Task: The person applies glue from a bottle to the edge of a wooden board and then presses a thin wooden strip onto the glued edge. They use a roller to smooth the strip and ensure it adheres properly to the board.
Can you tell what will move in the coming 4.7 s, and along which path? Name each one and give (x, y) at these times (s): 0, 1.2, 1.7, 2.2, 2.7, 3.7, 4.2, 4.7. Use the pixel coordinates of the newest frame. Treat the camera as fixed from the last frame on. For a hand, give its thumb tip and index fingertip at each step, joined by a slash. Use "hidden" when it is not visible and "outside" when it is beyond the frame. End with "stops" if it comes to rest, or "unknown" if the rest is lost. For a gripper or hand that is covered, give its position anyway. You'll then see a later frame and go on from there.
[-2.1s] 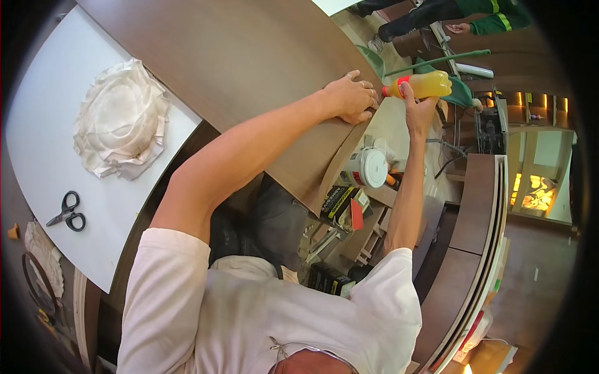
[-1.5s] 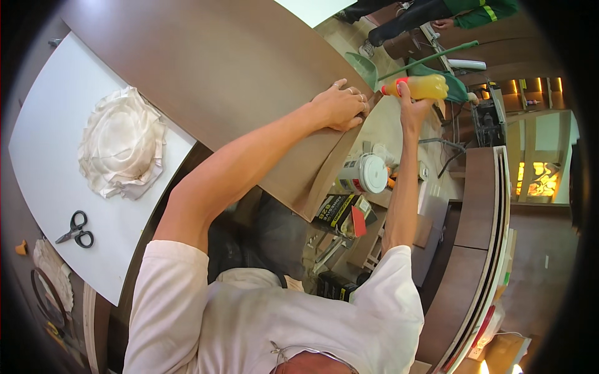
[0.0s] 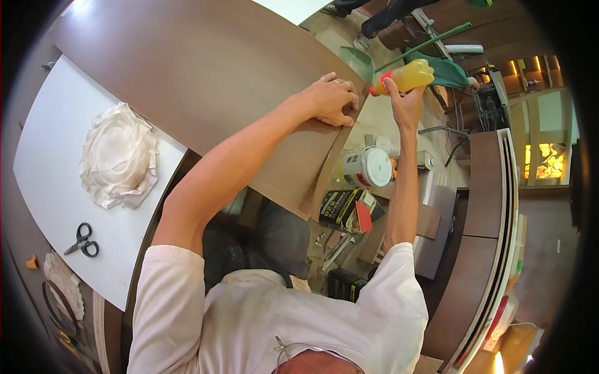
yellow glue bottle with red cap: (404, 78) (402, 78) (411, 89) (399, 85) (398, 76) (395, 81) (400, 73) (412, 85)
thin brown wooden edge strip: (335, 152) (334, 147) (335, 145) (335, 144) (341, 140) (340, 130) (345, 127) (345, 122)
right hand: (389, 80)/(406, 74) (385, 82)/(402, 75) (397, 87)/(408, 82) (381, 85)/(398, 76) (380, 80)/(397, 72) (373, 87)/(394, 75) (382, 74)/(404, 67) (396, 84)/(413, 80)

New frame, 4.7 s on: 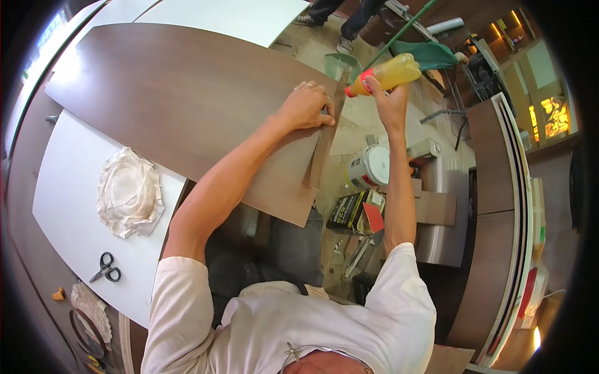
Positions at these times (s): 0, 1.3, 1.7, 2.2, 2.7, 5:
yellow glue bottle with red cap: (386, 75) (390, 75) (368, 77) (368, 66) (388, 72) (369, 70)
thin brown wooden edge strip: (330, 128) (335, 116) (334, 113) (337, 110) (338, 105) (341, 105)
right hand: (369, 79)/(386, 70) (370, 77)/(385, 69) (349, 84)/(366, 72) (350, 76)/(369, 60) (367, 76)/(384, 67) (350, 79)/(368, 63)

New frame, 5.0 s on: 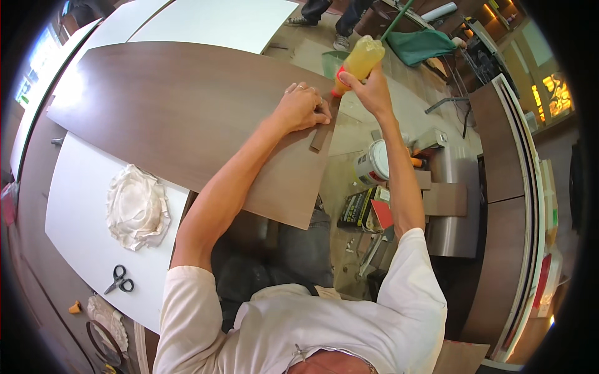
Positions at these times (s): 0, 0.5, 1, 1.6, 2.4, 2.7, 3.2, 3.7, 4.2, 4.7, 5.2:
yellow glue bottle with red cap: (359, 64) (365, 65) (376, 77) (356, 73) (368, 81) (359, 70) (357, 82) (352, 78) (353, 86) (396, 89) (395, 139)
thin brown wooden edge strip: (335, 102) (333, 97) (340, 88) (337, 85) (342, 77) (341, 78) (343, 80) (335, 90) (333, 88) (334, 98) (317, 149)
left hand: (325, 120)/(325, 116) (325, 119)/(323, 114) (327, 129)/(326, 116) (326, 129)/(321, 120) (324, 129)/(319, 119) (323, 127)/(319, 120) (325, 127)/(318, 122) (320, 131)/(311, 124) (319, 130)/(307, 124) (316, 136)/(308, 129) (281, 211)/(281, 204)
right hand: (341, 75)/(358, 56) (350, 78)/(369, 61) (360, 81)/(376, 68) (338, 87)/(356, 66) (348, 90)/(365, 73) (340, 84)/(360, 67) (340, 93)/(358, 72) (333, 94)/(356, 71) (334, 98)/(358, 77) (376, 95)/(395, 81) (399, 137)/(398, 129)

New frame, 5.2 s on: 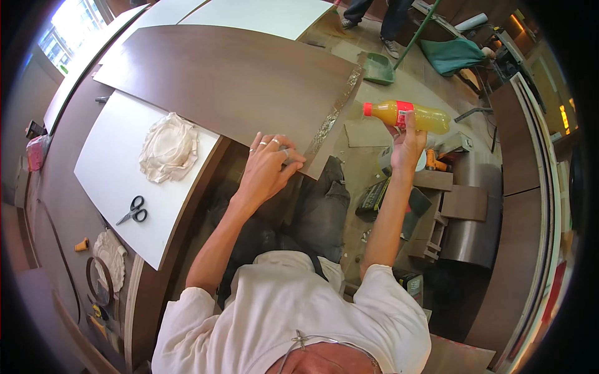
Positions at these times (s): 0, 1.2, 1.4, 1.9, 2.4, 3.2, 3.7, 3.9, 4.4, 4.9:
yellow glue bottle with red cap: (408, 116) (361, 134) (349, 138) (339, 125) (341, 135) (344, 137) (351, 148) (351, 155) (419, 137) (381, 140)
thin brown wooden edge strip: (335, 112) (330, 119) (331, 118) (333, 113) (331, 116) (333, 111) (336, 115) (336, 118) (320, 119) (126, 172)
left hand: (298, 164)/(299, 159) (289, 162)/(295, 166) (292, 166)/(297, 169) (295, 173)/(300, 176) (294, 176)/(301, 176) (296, 177)/(307, 176) (298, 173)/(307, 178) (298, 173)/(306, 177) (288, 168)/(296, 172) (127, 218)/(137, 210)
right hand: (411, 112)/(412, 108) (369, 133)/(363, 121) (336, 144)/(347, 125) (315, 146)/(330, 123) (317, 159)/(332, 136) (321, 160)/(334, 134) (327, 173)/(337, 143) (327, 175)/(338, 145) (433, 142)/(421, 128) (401, 143)/(386, 132)

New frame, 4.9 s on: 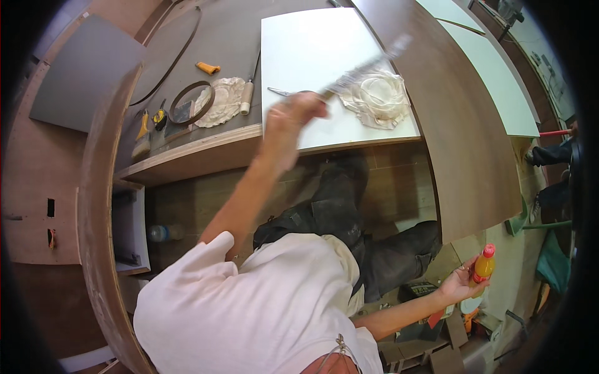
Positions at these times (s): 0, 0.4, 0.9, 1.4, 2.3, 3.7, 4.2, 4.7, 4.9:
yellow glue bottle with red cap: (483, 266) (479, 274) (471, 274) (515, 284) (516, 254) (517, 240) stops
thin brown wooden edge strip: (360, 72) (223, 45) (246, 52) stops
left hand: (312, 97)/(321, 102) (213, 74)/(215, 75) (210, 78)/(212, 70) (427, 87)/(436, 80) (479, 120)/(478, 117) (478, 123)/(477, 120) stops
right hand: (490, 282)/(490, 264) (487, 286)/(487, 269) (475, 288)/(478, 275) (520, 279)/(520, 278) (522, 255)/(520, 248) (521, 235)/(521, 236) (518, 236)/(517, 234) stops

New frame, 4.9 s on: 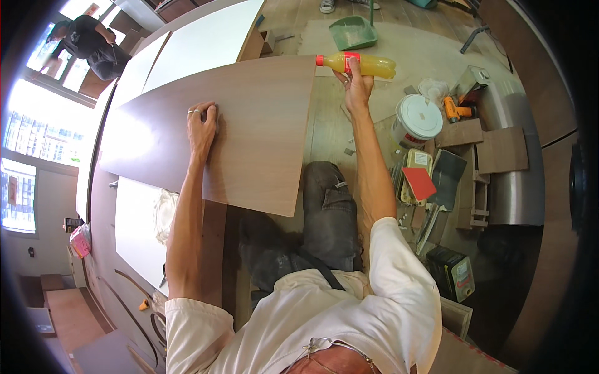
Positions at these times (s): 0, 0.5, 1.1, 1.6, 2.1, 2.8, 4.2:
yellow glue bottle with red cap: (358, 65) (355, 67) (358, 67) (359, 72) (367, 54) (360, 73) (354, 85)
right hand: (354, 60)/(351, 58) (351, 62)/(349, 60) (353, 65)/(352, 61) (361, 67)/(353, 65) (350, 64)/(365, 53) (362, 66)/(356, 65) (351, 80)/(352, 77)

